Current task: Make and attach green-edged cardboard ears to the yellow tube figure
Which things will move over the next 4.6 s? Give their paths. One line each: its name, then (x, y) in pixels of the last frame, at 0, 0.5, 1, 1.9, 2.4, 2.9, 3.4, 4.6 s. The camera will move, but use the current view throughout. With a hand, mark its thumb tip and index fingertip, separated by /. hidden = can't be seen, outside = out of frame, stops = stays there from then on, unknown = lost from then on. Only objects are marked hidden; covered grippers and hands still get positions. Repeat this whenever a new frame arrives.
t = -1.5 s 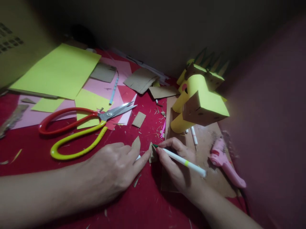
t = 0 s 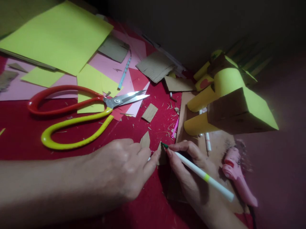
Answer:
white marker with green tip: (197, 171) (195, 170) (196, 169) (196, 170) (204, 177) (201, 175) stops
left hand: (139, 162)/(158, 152) (146, 175)/(165, 154) (143, 162)/(155, 155) (142, 161)/(153, 156) (143, 160)/(157, 154) (143, 162)/(154, 155) (143, 162)/(154, 155) (145, 162)/(162, 151)
right hand: (170, 149)/(168, 156) (170, 148)/(168, 153) (169, 148)/(167, 155) (170, 148)/(168, 155) (174, 151)/(172, 161) (172, 149)/(171, 159) stops

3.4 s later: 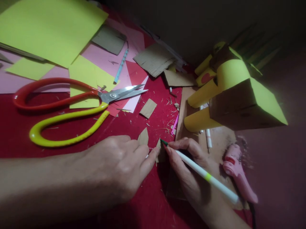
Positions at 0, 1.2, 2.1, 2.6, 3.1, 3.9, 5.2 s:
white marker with green tip: (200, 171) (201, 173) (208, 177) (209, 179) (206, 176) (213, 179) (212, 179)
left hand: (141, 159)/(153, 152) (143, 159)/(161, 148) (143, 159)/(158, 150) (144, 160)/(158, 149) (142, 160)/(157, 150) (144, 161)/(157, 151) (145, 162)/(158, 153)
right hand: (170, 146)/(168, 154) (170, 146)/(168, 155) (172, 150)/(172, 162) (172, 152)/(172, 163) (172, 150)/(172, 160) (174, 152)/(173, 164) (178, 151)/(177, 164)

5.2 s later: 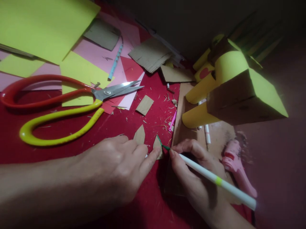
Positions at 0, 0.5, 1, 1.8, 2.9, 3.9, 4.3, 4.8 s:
white marker with green tip: (209, 175) (208, 174) (211, 175) (204, 171) (203, 171) (201, 167) (214, 175) (210, 175)
right hand: (175, 148)/(174, 160) (173, 148)/(172, 160) (171, 149)/(172, 162) (170, 147)/(168, 155) (169, 147)/(168, 156) (169, 146)/(168, 151) (174, 151)/(174, 160) (170, 151)/(170, 159)

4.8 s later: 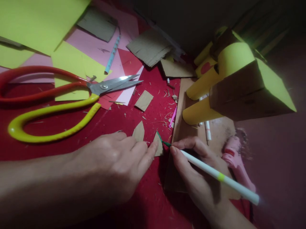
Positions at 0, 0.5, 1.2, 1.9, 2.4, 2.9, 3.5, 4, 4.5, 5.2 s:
white marker with green tip: (211, 171) (212, 172) (213, 172) (217, 175) (216, 174) (217, 175) stops
left hand: (139, 159)/(157, 143) (141, 159)/(156, 144) (142, 159)/(154, 147) (139, 158)/(158, 144) (140, 158)/(155, 145) (141, 159)/(150, 150) (143, 158)/(154, 148) (144, 156)/(157, 143) stops
right hand: (170, 148)/(170, 156) (171, 147)/(170, 156) (173, 147)/(172, 158) (173, 150)/(173, 162) (173, 148)/(172, 160) (173, 151)/(174, 162) stops

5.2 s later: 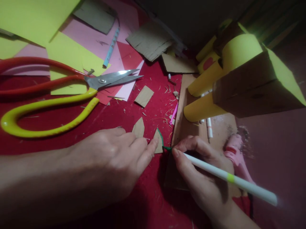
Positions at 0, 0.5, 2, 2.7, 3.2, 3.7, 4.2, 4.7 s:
left hand: (142, 153)/(158, 139) (133, 153)/(159, 139) (131, 151)/(158, 147) (129, 148)/(159, 146) (131, 148)/(159, 145) (128, 148)/(159, 146) (130, 148)/(159, 146) (134, 153)/(160, 146)
right hand: (174, 149)/(174, 161) (176, 150)/(178, 163) (178, 151)/(179, 166) (179, 150)/(179, 164) (177, 148)/(178, 161) (176, 151)/(180, 163) stops

